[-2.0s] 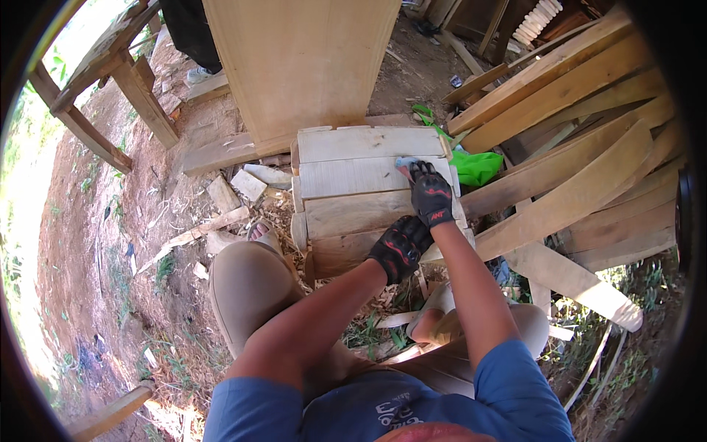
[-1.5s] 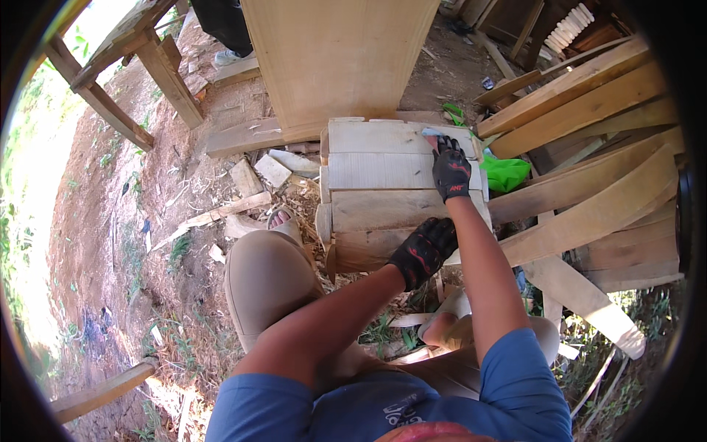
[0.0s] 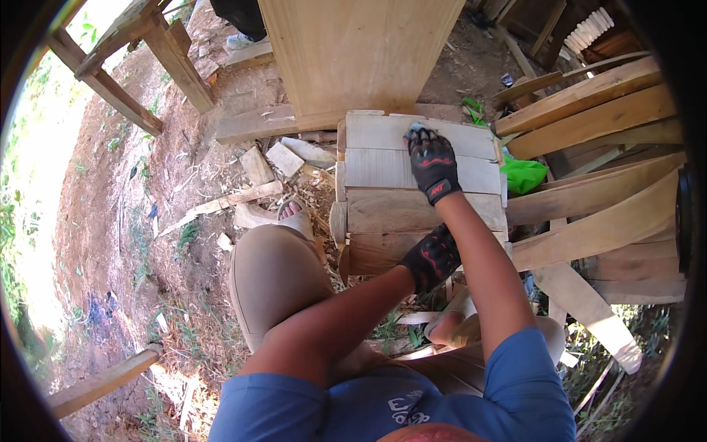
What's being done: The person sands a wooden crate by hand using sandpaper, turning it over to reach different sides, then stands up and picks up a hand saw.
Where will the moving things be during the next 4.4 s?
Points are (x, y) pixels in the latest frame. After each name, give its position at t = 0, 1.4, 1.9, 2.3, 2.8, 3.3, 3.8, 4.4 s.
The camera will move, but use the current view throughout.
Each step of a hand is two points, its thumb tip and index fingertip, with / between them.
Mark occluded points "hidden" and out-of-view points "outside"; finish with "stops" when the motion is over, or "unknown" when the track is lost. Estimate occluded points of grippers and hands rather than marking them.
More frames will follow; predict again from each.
piece of sandpaper: (416, 129) (408, 137) (411, 138) (407, 125) (341, 106) (487, 125) (525, 179) (556, 243)
left hand: (458, 256)/(471, 242) (449, 259)/(461, 245) (457, 258)/(467, 243) (459, 261)/(469, 248) (460, 266)/(467, 251) (454, 267)/(476, 240) (440, 264)/(454, 239) (432, 265)/(464, 239)
right hand: (410, 147)/(416, 134) (412, 146)/(414, 147) (412, 146)/(417, 139) (403, 132)/(408, 134) (343, 115)/(341, 109) (483, 127)/(480, 126) (355, 107)/(352, 102) (552, 250)/(548, 250)

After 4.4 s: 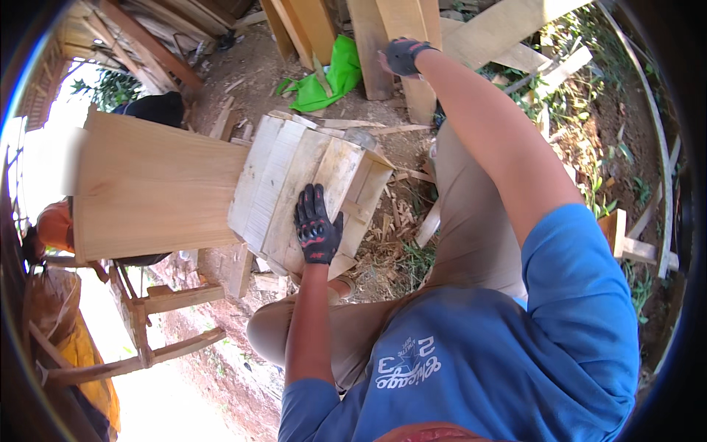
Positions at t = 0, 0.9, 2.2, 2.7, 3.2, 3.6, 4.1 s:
piece of sandpaper: (386, 60) (378, 75) (396, 84) (392, 78) (346, 112) stops
left hand: (338, 216)/(317, 187) (375, 207)/(348, 180) (341, 206)/(311, 187) (316, 234)/(283, 226) (266, 240)/(267, 252) (263, 254)/(271, 261) (271, 263)/(279, 267)
right hand: (391, 67)/(394, 69) (386, 77)/(389, 71) (406, 83)/(396, 81) (385, 74)/(390, 76) (324, 114)/(335, 112) (326, 126)/(324, 114) (339, 129)/(354, 125)

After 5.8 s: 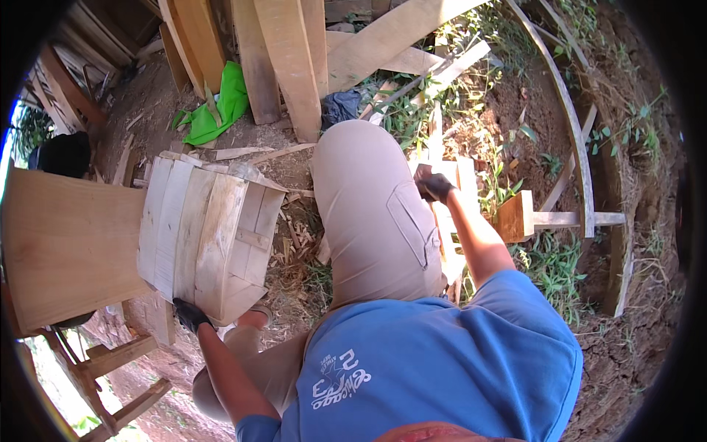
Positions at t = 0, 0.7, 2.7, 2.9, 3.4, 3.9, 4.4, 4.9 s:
slatted wooden crate: (208, 234) (191, 241) (191, 241) (191, 241) (191, 241) (190, 245) (172, 236) (171, 239)
right hand: (421, 179)/(419, 176) (444, 175)/(453, 162) (272, 231)/(277, 222) (273, 228)/(278, 218) (236, 207)/(225, 178) (242, 180)/(245, 163) (193, 164)/(194, 148) (182, 149)/(187, 144)

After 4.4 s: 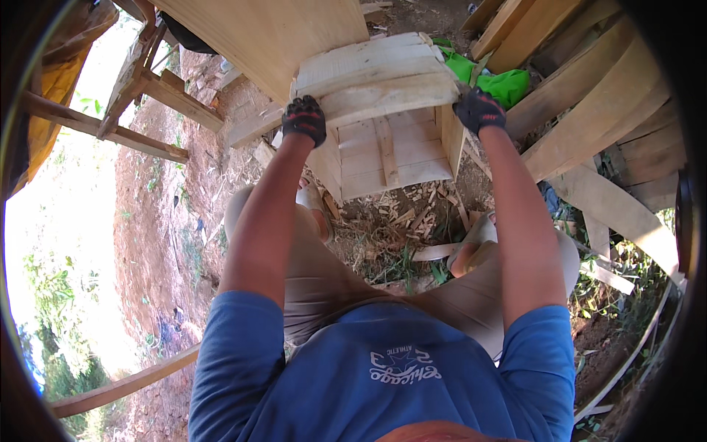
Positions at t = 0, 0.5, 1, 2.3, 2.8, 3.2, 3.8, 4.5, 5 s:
slatted wooden crate: (378, 110) (370, 110) (375, 107) (373, 109) (393, 141) (393, 166) (378, 134) (381, 140) (389, 144)
left hand: (315, 119)/(306, 101) (309, 106)/(303, 93) (308, 107)/(303, 96) (319, 161)/(310, 160) (327, 176)/(321, 180) (327, 182)/(326, 189) (305, 139)/(299, 141) (306, 147)/(300, 148) (315, 143)/(308, 143)
right hand: (459, 105)/(468, 97) (457, 82)/(460, 83) (451, 85)/(464, 77) (446, 132)/(460, 131) (471, 143)/(477, 145) (478, 152)/(489, 149) (455, 121)/(464, 116) (462, 147)/(468, 146) (468, 169)/(476, 170)

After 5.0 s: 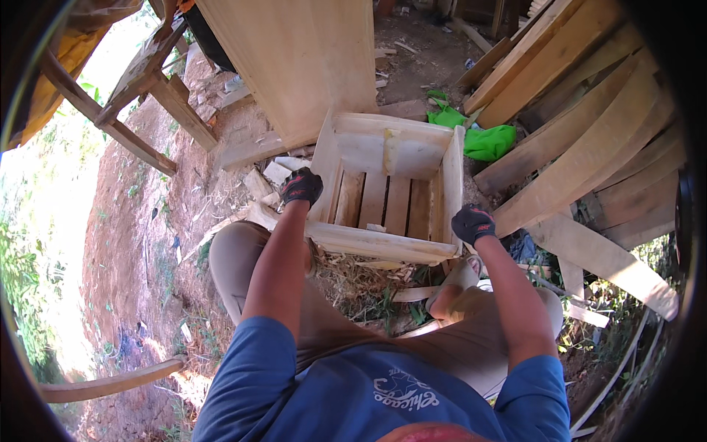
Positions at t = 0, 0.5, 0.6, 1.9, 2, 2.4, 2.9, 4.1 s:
slatted wooden crate: (387, 188) (387, 187) (390, 186) (396, 185) (394, 185) (386, 176) (392, 154) (393, 164)
left hand: (316, 177)/(308, 177) (321, 177)/(310, 178) (325, 176)/(313, 178) (327, 140)/(317, 130) (327, 136)/(319, 126) (340, 113)/(322, 93) (346, 126)/(340, 114) (344, 131)/(340, 116)
right hand: (456, 217)/(463, 218) (456, 211)/(465, 210) (458, 204)/(470, 204) (454, 175)/(473, 176) (454, 163)/(474, 162) (452, 143)/(465, 142) (448, 134)/(457, 135) (458, 151)/(474, 154)

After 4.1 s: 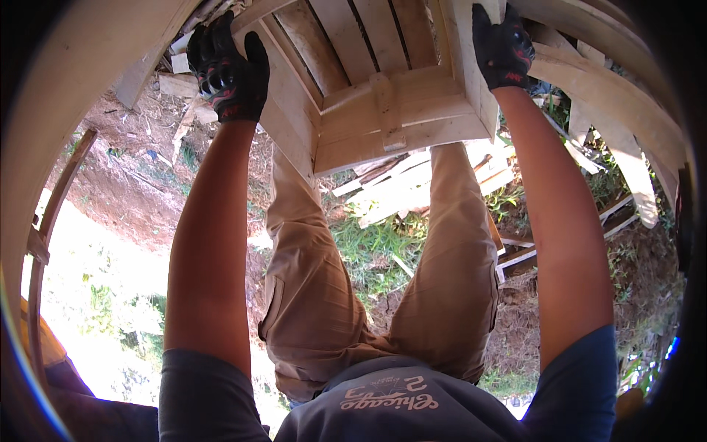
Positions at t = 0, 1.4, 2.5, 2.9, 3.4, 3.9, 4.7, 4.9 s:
slatted wooden crate: (370, 66) (352, 87) (351, 84) (359, 79) (355, 83) (337, 92) (357, 126) (352, 120)
small wooden stool: (383, 171) (383, 171) (383, 171) (383, 171) (383, 171) (383, 171) (369, 152) (331, 161)
left hand: (256, 31)/(231, 9) (265, 33)/(230, 11) (236, 68)/(230, 59) (242, 44)/(234, 11) (237, 48)/(232, 17) (223, 33)/(222, 0) (231, 27)/outside (226, 30)/outside
right hand: (482, 8)/(509, 11) (479, 3)/outside stops

